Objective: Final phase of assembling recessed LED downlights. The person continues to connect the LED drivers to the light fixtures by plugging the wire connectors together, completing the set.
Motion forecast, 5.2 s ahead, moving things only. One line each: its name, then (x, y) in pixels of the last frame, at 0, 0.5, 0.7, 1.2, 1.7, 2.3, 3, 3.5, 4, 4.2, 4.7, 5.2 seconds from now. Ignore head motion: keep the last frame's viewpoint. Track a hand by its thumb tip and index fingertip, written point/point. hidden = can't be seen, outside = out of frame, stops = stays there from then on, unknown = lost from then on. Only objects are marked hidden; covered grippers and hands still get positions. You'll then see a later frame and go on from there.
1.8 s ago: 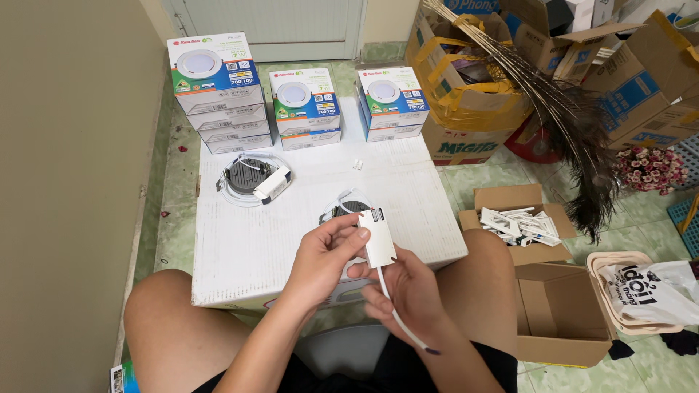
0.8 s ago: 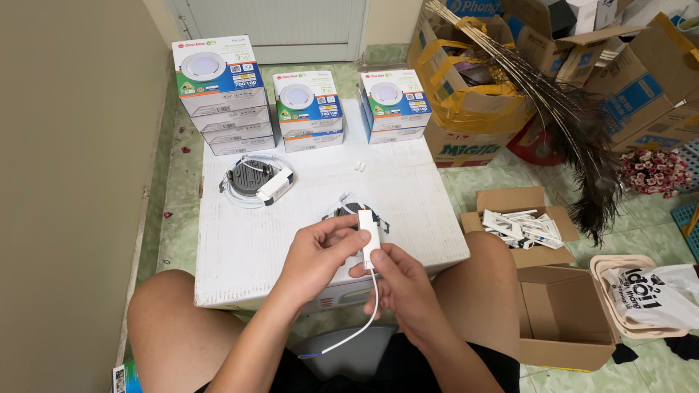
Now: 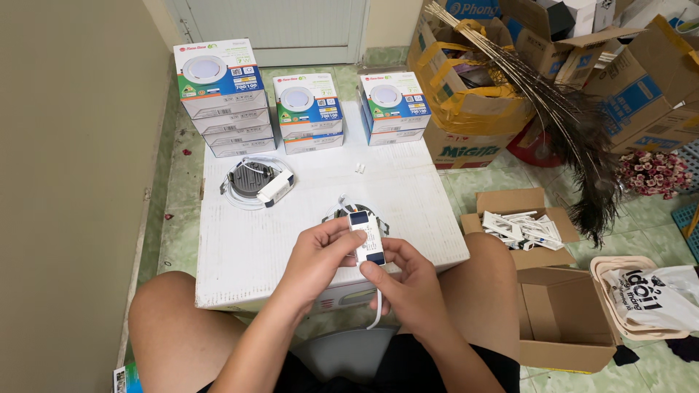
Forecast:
round LED downlight with finned back: (353, 215) (353, 215) (353, 215) (353, 215) (353, 215) (353, 215) (353, 215) (353, 215) (361, 218) (360, 220) (362, 217) (355, 234)
white LED driver with cable: (367, 238) (368, 237) (366, 237) (358, 230) (363, 235) (395, 207) (335, 195) (335, 210) (358, 243) (353, 247) (333, 244) (329, 241)
left hand: (363, 237)/(372, 233) (378, 243)/(368, 232) (374, 241)/(364, 247) (349, 239)/(369, 226) (371, 239)/(368, 231) (358, 226)/(354, 218) (325, 203)/(336, 199) (319, 208)/(341, 206) (363, 233)/(354, 238) (356, 242)/(354, 241) (332, 244)/(329, 243) (344, 239)/(333, 218)
right hand: (364, 268)/(369, 247) (365, 270)/(376, 252) (366, 274)/(379, 249) (325, 368)/(324, 363) (410, 267)/(383, 247) (382, 226)/(390, 198) (363, 253)/(364, 239) (387, 249)/(382, 243) (362, 210)/(368, 192) (364, 220)/(355, 203) (390, 235)/(394, 198) (381, 259)/(394, 219)

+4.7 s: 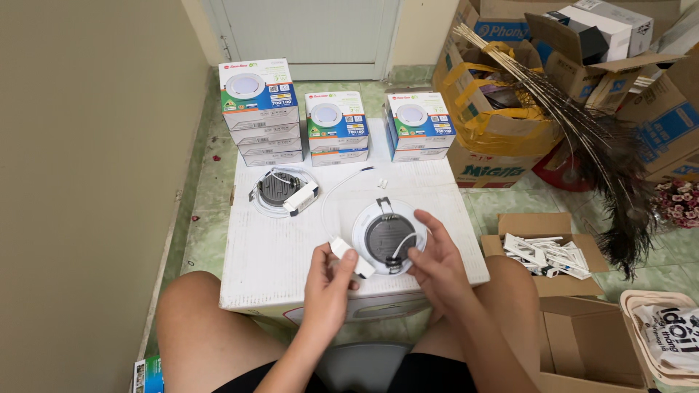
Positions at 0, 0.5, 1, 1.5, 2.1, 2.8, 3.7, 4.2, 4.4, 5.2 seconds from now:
round LED downlight with finned back: (389, 237) (384, 251) (397, 274) (396, 275) (407, 289) (397, 268) (419, 229) (439, 217) (446, 213) (495, 251)
white LED driver with cable: (352, 258) (349, 254) (360, 264) (358, 263) (370, 272) (349, 258) (363, 251) (376, 247) (379, 248) (448, 256)
left hand: (351, 257)/(348, 256) (364, 254)/(354, 232) (380, 276)/(366, 255) (379, 274)/(367, 254) (390, 285)/(377, 262) (376, 263)/(369, 231) (388, 252)/(376, 217) (400, 246)/(387, 213) (402, 250)/(394, 217) (428, 134)/(404, 114)
right hand: (409, 252)/(414, 216) (399, 276)/(414, 237) (431, 241)/(419, 223) (426, 254)/(415, 234) (404, 238)/(394, 224) (432, 279)/(419, 259) (421, 285)/(427, 249) (429, 283)/(436, 245) (425, 283)/(435, 239) (480, 304)/(494, 271)

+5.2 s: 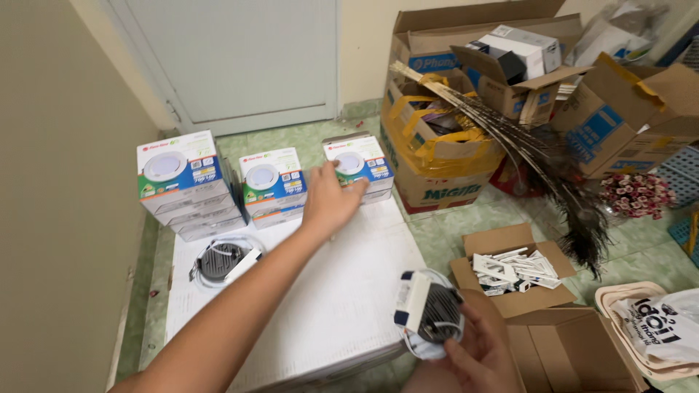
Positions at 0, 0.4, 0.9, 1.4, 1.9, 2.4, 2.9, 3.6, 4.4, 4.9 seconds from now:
round LED downlight with finned back: (435, 312) (468, 329) (486, 328) (450, 332) (342, 390) (327, 319) (263, 337) (253, 366) (251, 387) (239, 352)
white LED driver with cable: (412, 301) (446, 316) (464, 309) (433, 299) (345, 341) (328, 276) (282, 295) (279, 318) hidden hidden
white and blue downlight box: (359, 165) (358, 167) (370, 213) (337, 365) outside (328, 361) (315, 335) (308, 337) (307, 341) (302, 317)
left hand: (365, 185)/(340, 167) (353, 159)/(319, 168) (354, 219)/(348, 160) (328, 316)/(325, 319) (304, 342)/(325, 334) (307, 311)/(317, 271) (291, 317)/(291, 281) (288, 345)/(281, 311) (288, 365)/(283, 332) (286, 333)/(278, 293)
right hand: (450, 350)/(459, 309) (479, 366)/(491, 331) (490, 361)/(501, 320) (456, 355)/(450, 298) (390, 378)/(382, 318) (384, 306)/(401, 256) (355, 300)/(344, 265) (358, 303)/(349, 303) (362, 249)/(354, 237) (331, 245)/(331, 235)

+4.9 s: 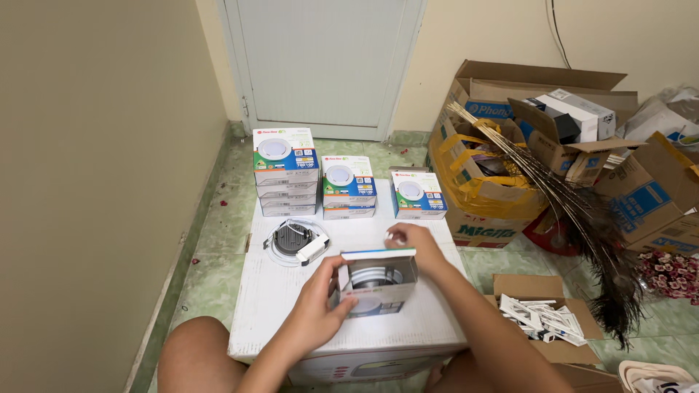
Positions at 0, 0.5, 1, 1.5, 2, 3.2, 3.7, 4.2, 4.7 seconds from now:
round LED downlight with finned back: (375, 278) (423, 294) (423, 294) (423, 294) (423, 294) (423, 294) (423, 294) hidden hidden
white and blue downlight box: (377, 288) (394, 297) stops
small white wire connector: (390, 239) (404, 233) (405, 244) (413, 240) (414, 246) (416, 242) (417, 240) (419, 246) (422, 245)
left hand: (353, 302)/(352, 267) (356, 262)/(357, 256) (395, 253)/(399, 233) (400, 254)/(406, 234) (406, 255)/(410, 237) (409, 252)/(411, 234) (410, 255)/(411, 235) (423, 264)/(413, 237) (419, 261)/(411, 239)
right hand: (387, 244)/(387, 236) (401, 250)/(404, 225) (403, 262)/(407, 235) (410, 256)/(414, 232) (419, 253)/(412, 242) (418, 257)/(414, 238) (419, 257)/(415, 240) (415, 264)/(419, 236) (416, 263)/(423, 237)

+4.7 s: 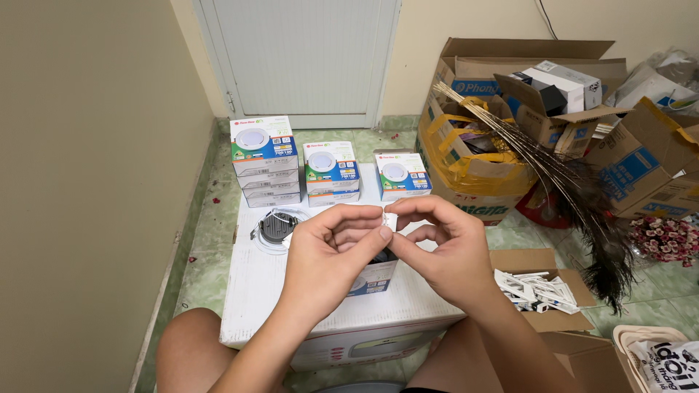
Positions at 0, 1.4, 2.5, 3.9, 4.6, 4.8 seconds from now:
white and blue downlight box: (372, 275) (372, 275) (360, 266) (361, 266) (342, 155) (331, 154)
small white wire connector: (389, 221) (387, 221) (389, 251) hidden hidden hidden
left hand: (388, 237)/(381, 216) (387, 231)/(380, 223) (329, 268)/(349, 248) (331, 283)/(338, 266) (240, 304)/(243, 297) (236, 307)/(241, 300)
right hand: (386, 240)/(392, 213) (387, 237)/(390, 213) (401, 262)/(386, 247) (383, 291)/(391, 245) (363, 150)/(361, 163) (350, 146)/(352, 150)

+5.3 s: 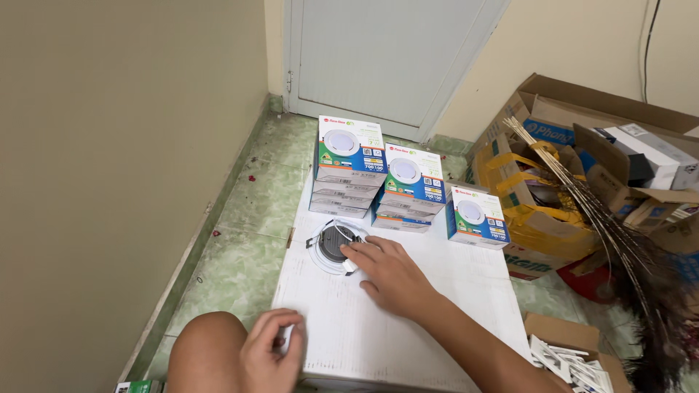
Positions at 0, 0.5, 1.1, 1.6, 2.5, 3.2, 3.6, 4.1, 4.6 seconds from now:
round LED downlight with finned back: (336, 245) (340, 249) (355, 272) (415, 283) (504, 260) (512, 252) (511, 247) (498, 226) (518, 241)
white LED driver with cable: (352, 263) (395, 261) (399, 254) (426, 266) (506, 304) (508, 335) (494, 359) (487, 390) (486, 331)
left hand: (296, 328)/(303, 326) (329, 268)/(330, 242) (367, 298)/(346, 252) (389, 280)/(388, 279) (464, 284)/(463, 240) (467, 283)/(475, 234) (477, 280)/(478, 228) (477, 246)/(467, 256) (522, 289)/(490, 243)
right hand: (368, 284)/(345, 252) (408, 275)/(398, 278) (411, 298)/(395, 278) (454, 302)/(459, 287) (571, 299)/(577, 274) (590, 299)/(594, 261) (594, 280)/(581, 250) (572, 262)/(541, 276) (585, 273)/(563, 258)

